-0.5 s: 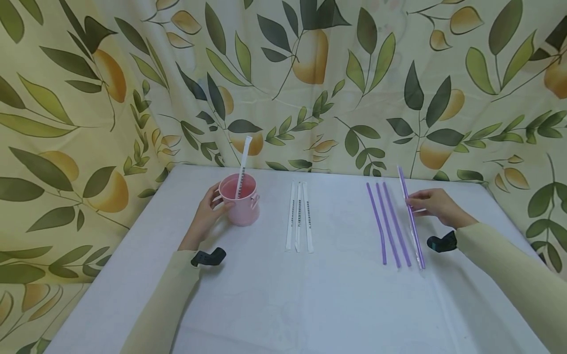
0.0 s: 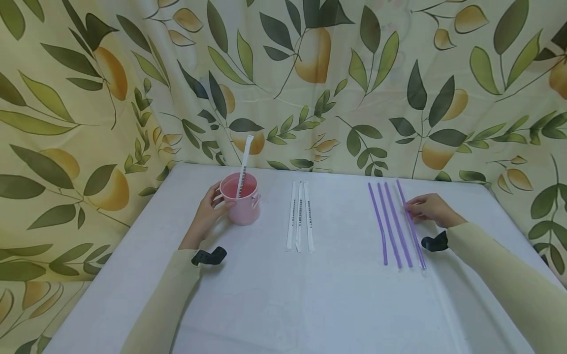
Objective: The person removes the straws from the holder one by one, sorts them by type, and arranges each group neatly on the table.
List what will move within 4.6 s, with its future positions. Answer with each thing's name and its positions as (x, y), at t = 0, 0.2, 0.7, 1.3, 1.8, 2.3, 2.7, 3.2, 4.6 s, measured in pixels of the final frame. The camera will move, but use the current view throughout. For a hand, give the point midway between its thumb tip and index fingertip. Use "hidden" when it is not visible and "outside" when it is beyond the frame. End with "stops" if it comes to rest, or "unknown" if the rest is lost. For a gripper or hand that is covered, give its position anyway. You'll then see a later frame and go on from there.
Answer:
right hand: (414, 208) (413, 208) (412, 209) (411, 209) (414, 208) (417, 203) (416, 191) (395, 179) (277, 159)

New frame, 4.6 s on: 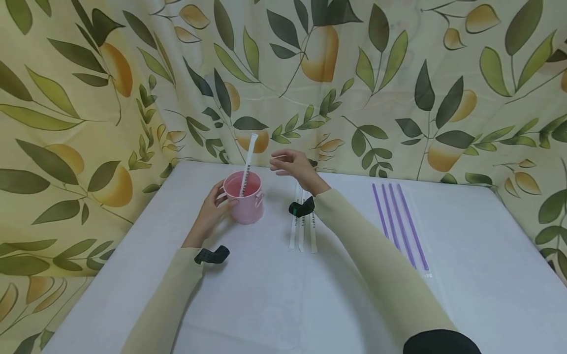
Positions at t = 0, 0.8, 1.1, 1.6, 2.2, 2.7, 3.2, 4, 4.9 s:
white paper-wrapped straw: (246, 171) (246, 170) (246, 170) (248, 164) (251, 158) (257, 148) (278, 127) (309, 149) (326, 202)
right hand: (282, 158) (258, 165) (257, 168) (259, 163) (261, 156) (268, 142) (288, 120) (317, 144) (335, 188)

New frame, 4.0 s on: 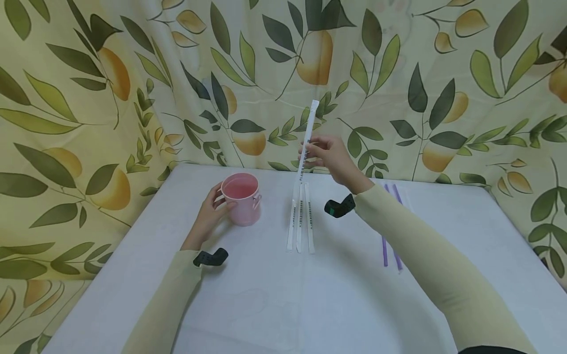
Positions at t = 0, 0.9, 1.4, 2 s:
white paper-wrapped straw: (305, 150) (323, 203) (322, 212) (320, 218)
right hand: (313, 146) (332, 189) (331, 199) (329, 205)

